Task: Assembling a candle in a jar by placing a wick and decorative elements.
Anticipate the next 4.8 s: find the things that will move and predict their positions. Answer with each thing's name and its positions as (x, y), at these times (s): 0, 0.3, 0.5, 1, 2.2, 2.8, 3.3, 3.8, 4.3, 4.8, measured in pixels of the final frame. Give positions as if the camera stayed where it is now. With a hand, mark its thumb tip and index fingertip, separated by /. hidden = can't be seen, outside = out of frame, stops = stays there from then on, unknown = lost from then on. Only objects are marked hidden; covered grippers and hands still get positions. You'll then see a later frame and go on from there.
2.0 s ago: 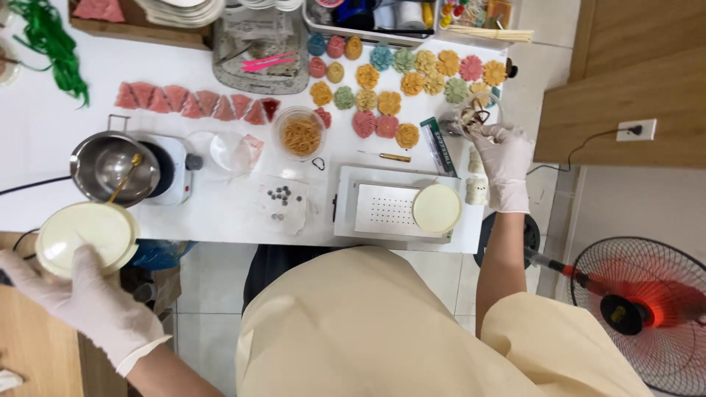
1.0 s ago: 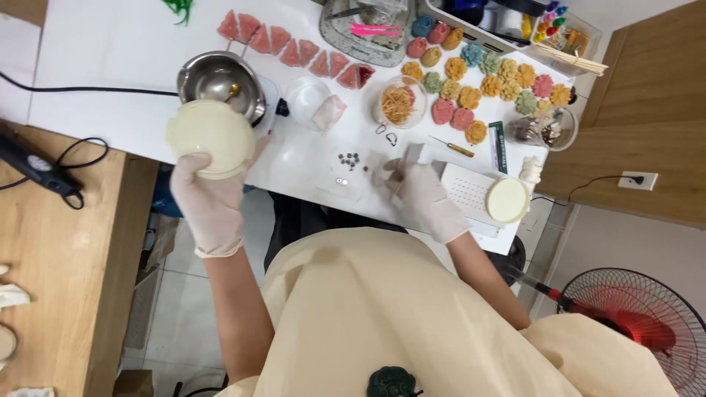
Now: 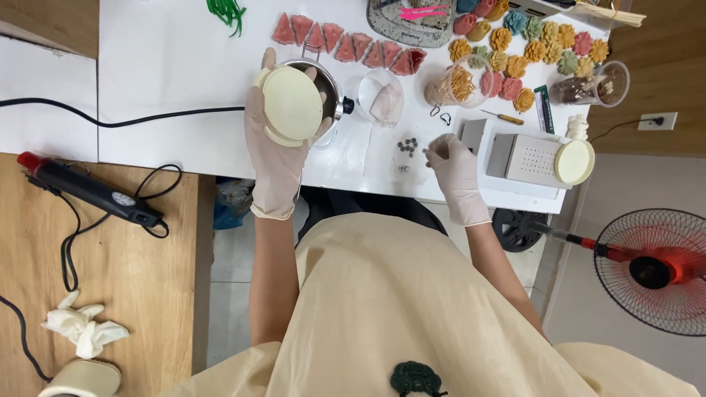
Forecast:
large cream wax disc: (290, 105) (294, 102) (294, 100) (300, 90) (300, 79) (307, 85) (307, 81) (303, 74) (302, 73) (298, 70)
small metal scraper blade: (426, 151) (344, 114) (315, 84) (313, 82) (303, 89) (308, 76) (311, 64) (300, 85) (299, 84) (305, 77)
left hand: (253, 89)/(270, 53) (256, 92)/(288, 71) (256, 91)/(290, 74) (270, 78)/(299, 66) (274, 66)/(286, 62) (283, 68)/(298, 63) (278, 66)/(300, 60) (275, 60)/(300, 57) (276, 56)/(302, 62) (271, 51)/(297, 52)
right hand: (428, 152)/(432, 150) (350, 122)/(357, 103) (324, 97)/(326, 81) (319, 92)/(325, 85) (313, 102)/(308, 91) (319, 89)/(319, 82) (318, 77)/(326, 70) (308, 96)/(308, 88) (312, 94)/(309, 86) (319, 85)/(315, 77)

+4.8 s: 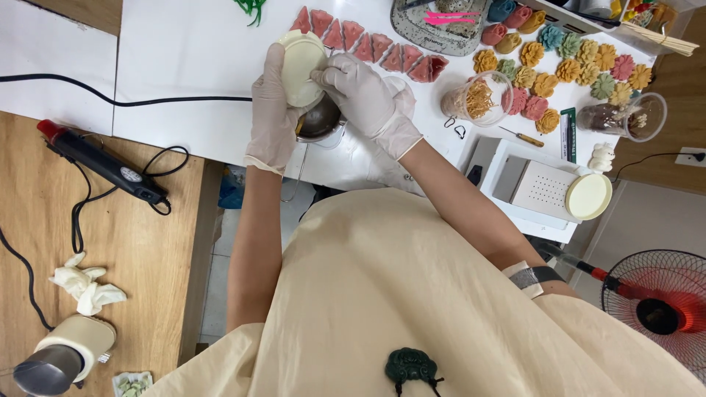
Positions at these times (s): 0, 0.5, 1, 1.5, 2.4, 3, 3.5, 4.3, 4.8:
small metal scraper blade: (309, 77) (309, 92) (309, 91) (308, 74) (295, 85) (309, 74) (309, 88) (305, 81) (306, 82)
left hand: (274, 48)/(304, 50) (280, 56)/(308, 63) (283, 51)/(310, 64) (276, 55)/(306, 66) (270, 53)/(302, 56) (280, 54)/(307, 65) (282, 48)/(311, 54) stops
right hand: (322, 87)/(318, 78) (323, 101)/(322, 95) (322, 105)/(316, 96) (320, 81)/(319, 73) (306, 96)/(302, 87) (318, 86)/(319, 78) (321, 99)/(323, 92) (320, 96)/(316, 85) (317, 97)/(314, 87)

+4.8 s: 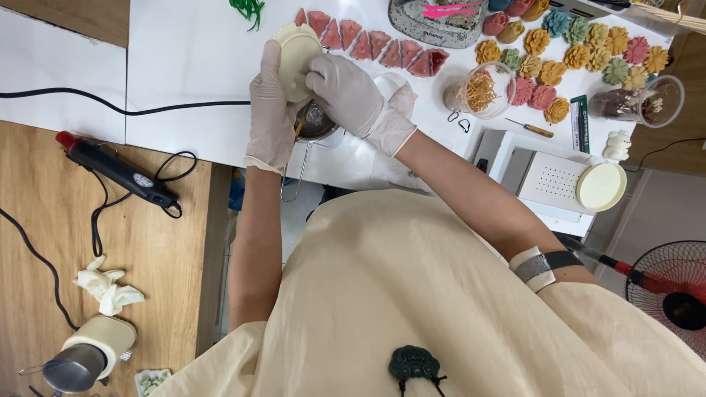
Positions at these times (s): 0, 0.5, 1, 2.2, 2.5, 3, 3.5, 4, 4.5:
large cream wax disc: (297, 63) (294, 68) (291, 63) (256, 70) (270, 74) (284, 80) stops
small metal scraper blade: (301, 81) (302, 90) (304, 93) (316, 84) (315, 90) (323, 97) (330, 101) (338, 106) (345, 104)
left hand: (270, 46)/(304, 48) (266, 48)/(299, 53) (271, 53)/(300, 62) (224, 58)/(256, 52) (236, 67)/(271, 55) (271, 76)/(288, 70) stops
right hand: (313, 95)/(309, 84) (313, 98)/(313, 92) (313, 96)/(309, 91) (326, 87)/(329, 76) (324, 93)/(326, 84) (335, 98)/(331, 88) (345, 107)/(333, 103) (342, 109)/(347, 99) (359, 106)/(357, 100)

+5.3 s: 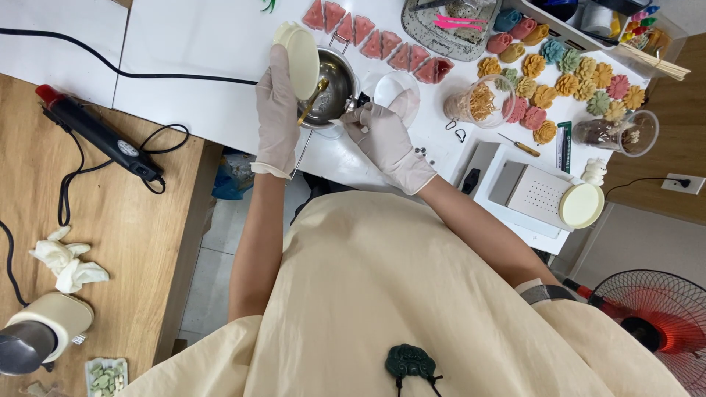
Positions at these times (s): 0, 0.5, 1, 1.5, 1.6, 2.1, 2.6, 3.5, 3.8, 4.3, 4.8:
large cream wax disc: (298, 62) (289, 65) (299, 71) (300, 81) (302, 84) (305, 89) (306, 88) (303, 80) stops
small metal scraper blade: (341, 119) (342, 93) (334, 89) (322, 92) (327, 91) (330, 97) (337, 92) (335, 92) (340, 72) (339, 75) (341, 79)
left hand: (277, 56)/(305, 60) (251, 59)/(284, 38) (277, 60)/(296, 51) (280, 69)/(298, 66) (278, 70)/(298, 69) (279, 71)/(303, 73) (287, 76)/(300, 71) (293, 88)/(301, 72) (294, 90)/(299, 74) (291, 88)/(296, 79) (297, 89)/(302, 67)
right hand: (347, 127)/(348, 120) (354, 100)/(348, 88) (346, 97)/(346, 84) (331, 101)/(337, 91) (336, 99)/(341, 89) (341, 106)/(342, 95) (343, 106)/(344, 93) (347, 96)/(345, 89) (350, 81)/(350, 71) (352, 87)/(344, 73) (354, 89)/(350, 78)

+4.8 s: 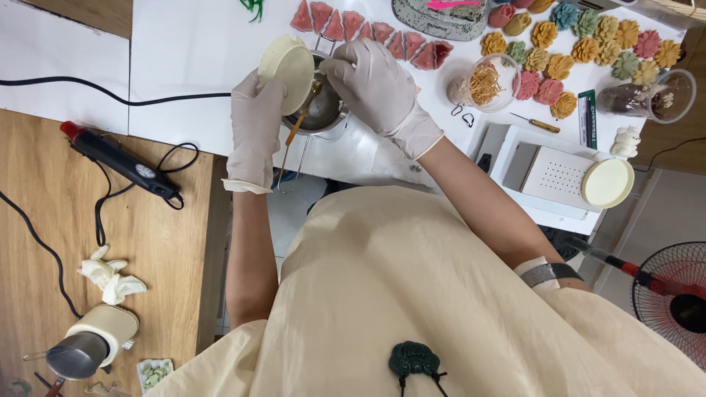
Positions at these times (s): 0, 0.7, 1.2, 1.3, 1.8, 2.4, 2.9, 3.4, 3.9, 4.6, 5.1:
large cream wax disc: (287, 75) (292, 67) (296, 63) (295, 62) (279, 66) (277, 77) (278, 73) (262, 71) (266, 58) (254, 98) hidden
small metal scraper blade: (318, 71) (312, 87) (313, 85) (314, 89) (318, 88) (319, 65) (310, 64) (321, 58) (307, 72) (318, 70) (321, 87)
left hand: (278, 87)/(282, 65) (284, 86)/(289, 62) (286, 83)/(294, 58) (284, 82)/(292, 57) (264, 75)/(273, 57) (250, 72)/(266, 61) (254, 73)/(270, 57) (238, 72)/(254, 53) (254, 69)/(254, 45) (249, 85)/(182, 50) (331, 150)/(326, 92)
right hand: (333, 79)/(326, 68) (331, 93)/(320, 83) (328, 94)/(320, 84) (328, 94)/(322, 86) (329, 90)/(329, 80) (336, 72)/(338, 59) (320, 73)/(321, 65) (330, 69)/(328, 62) (313, 77)/(314, 72) (331, 74)/(335, 66) (333, 85)/(329, 81)

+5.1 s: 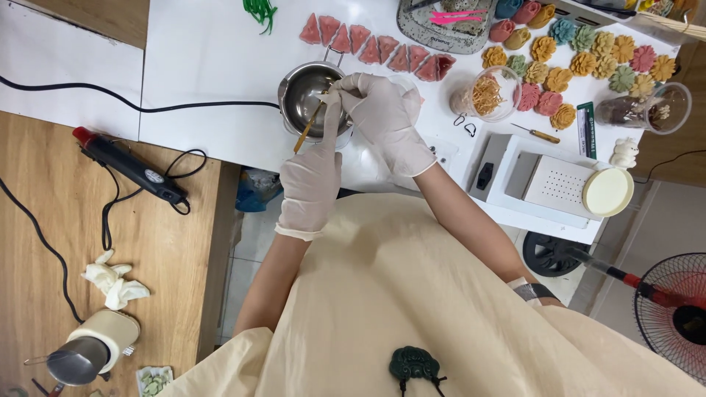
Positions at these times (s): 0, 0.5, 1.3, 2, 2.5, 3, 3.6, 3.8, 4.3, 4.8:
large cream wax disc: hidden hidden (316, 184) (307, 129) (204, 123) (361, 182) (580, 185) (559, 185) (505, 195) (419, 201)
small metal scraper blade: (324, 97) (329, 97) (327, 96) (468, 150) (542, 185) (570, 182) (544, 175) (544, 175) (544, 175) hidden
left hand: (333, 158)/(329, 102) (323, 146)/(304, 95) (312, 143)/(293, 99) (294, 145)/(297, 120) (197, 135)/(192, 106) (364, 200)/(352, 160) (561, 172)/(572, 147) (541, 173)/(558, 154) (474, 189)/(504, 166) (389, 195)/(413, 177)
right hand: (336, 96)/(332, 91) (340, 96)/(338, 90) (334, 100)/(338, 85) (477, 155)/(478, 145) (553, 188)/(552, 187) (605, 187)/(612, 184) (608, 214)/(678, 173) (607, 215)/(675, 169) (582, 176)/(645, 122) (485, 143)/(513, 61)

